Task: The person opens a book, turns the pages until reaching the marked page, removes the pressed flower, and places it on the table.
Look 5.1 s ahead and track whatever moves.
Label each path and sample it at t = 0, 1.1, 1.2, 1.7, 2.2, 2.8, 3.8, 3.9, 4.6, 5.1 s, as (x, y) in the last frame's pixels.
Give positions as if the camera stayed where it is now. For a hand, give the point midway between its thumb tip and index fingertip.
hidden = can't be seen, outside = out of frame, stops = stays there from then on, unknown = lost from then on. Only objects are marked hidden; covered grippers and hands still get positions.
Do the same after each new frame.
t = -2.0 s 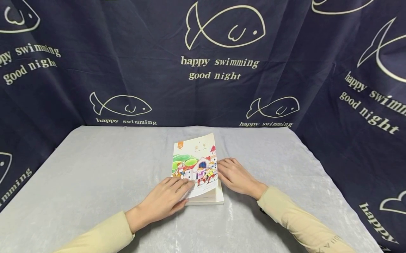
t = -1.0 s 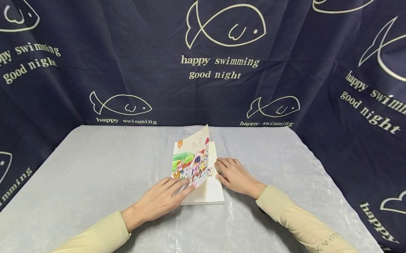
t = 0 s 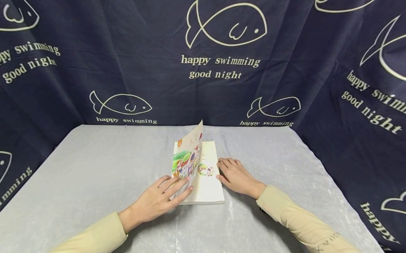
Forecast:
illustrated paperback book: (195, 169) (196, 170) (195, 170) (192, 170) (191, 170) (189, 170) (177, 172) stops
left hand: (187, 193) (181, 195) (180, 195) (178, 196) (178, 195) (177, 195) (175, 194) (175, 194) (174, 193) (179, 195)
right hand: (221, 171) (221, 171) (221, 170) (221, 171) (220, 172) (219, 177) (217, 189) (218, 190) (219, 190) (221, 183)

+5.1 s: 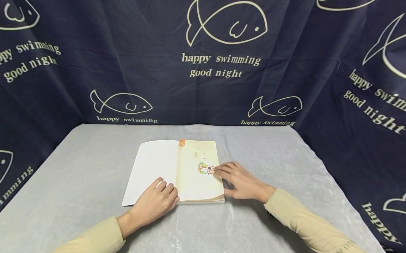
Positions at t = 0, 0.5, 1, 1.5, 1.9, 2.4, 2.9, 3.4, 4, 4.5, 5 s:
left hand: (178, 194) (183, 196) (185, 194) (186, 192) (187, 194) (189, 198) (188, 199) stops
right hand: (221, 182) (219, 175) (221, 169) (222, 165) (222, 166) (221, 166) (220, 167) (220, 165) (218, 169) (218, 173) (218, 185)

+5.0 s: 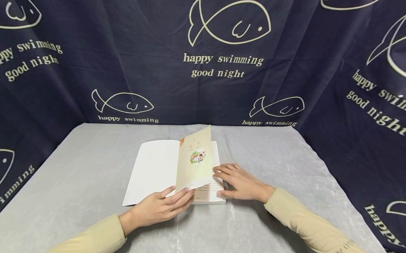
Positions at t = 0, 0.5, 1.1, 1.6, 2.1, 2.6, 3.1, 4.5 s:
left hand: (188, 202) (188, 202) (184, 201) (182, 200) (181, 200) (181, 197) (180, 195) (184, 198)
right hand: (219, 186) (220, 191) (223, 192) (224, 192) (224, 193) (226, 194) (227, 189) (222, 169)

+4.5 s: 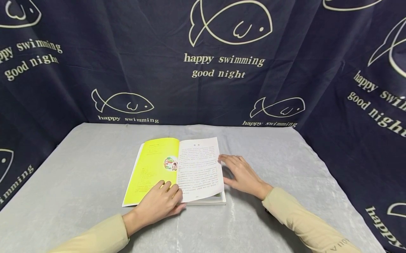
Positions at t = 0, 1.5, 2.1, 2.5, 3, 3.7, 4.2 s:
left hand: (184, 199) (192, 197) (193, 200) (193, 198) (191, 198) stops
right hand: (223, 169) (222, 166) (221, 166) (221, 167) (220, 171) (219, 182) (220, 183)

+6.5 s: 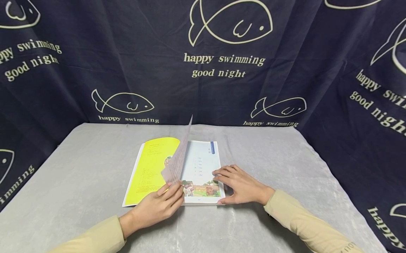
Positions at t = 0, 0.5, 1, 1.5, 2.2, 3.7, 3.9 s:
right hand: (219, 193) (221, 192) (222, 191) (223, 196) (224, 188) (222, 169) (222, 168)

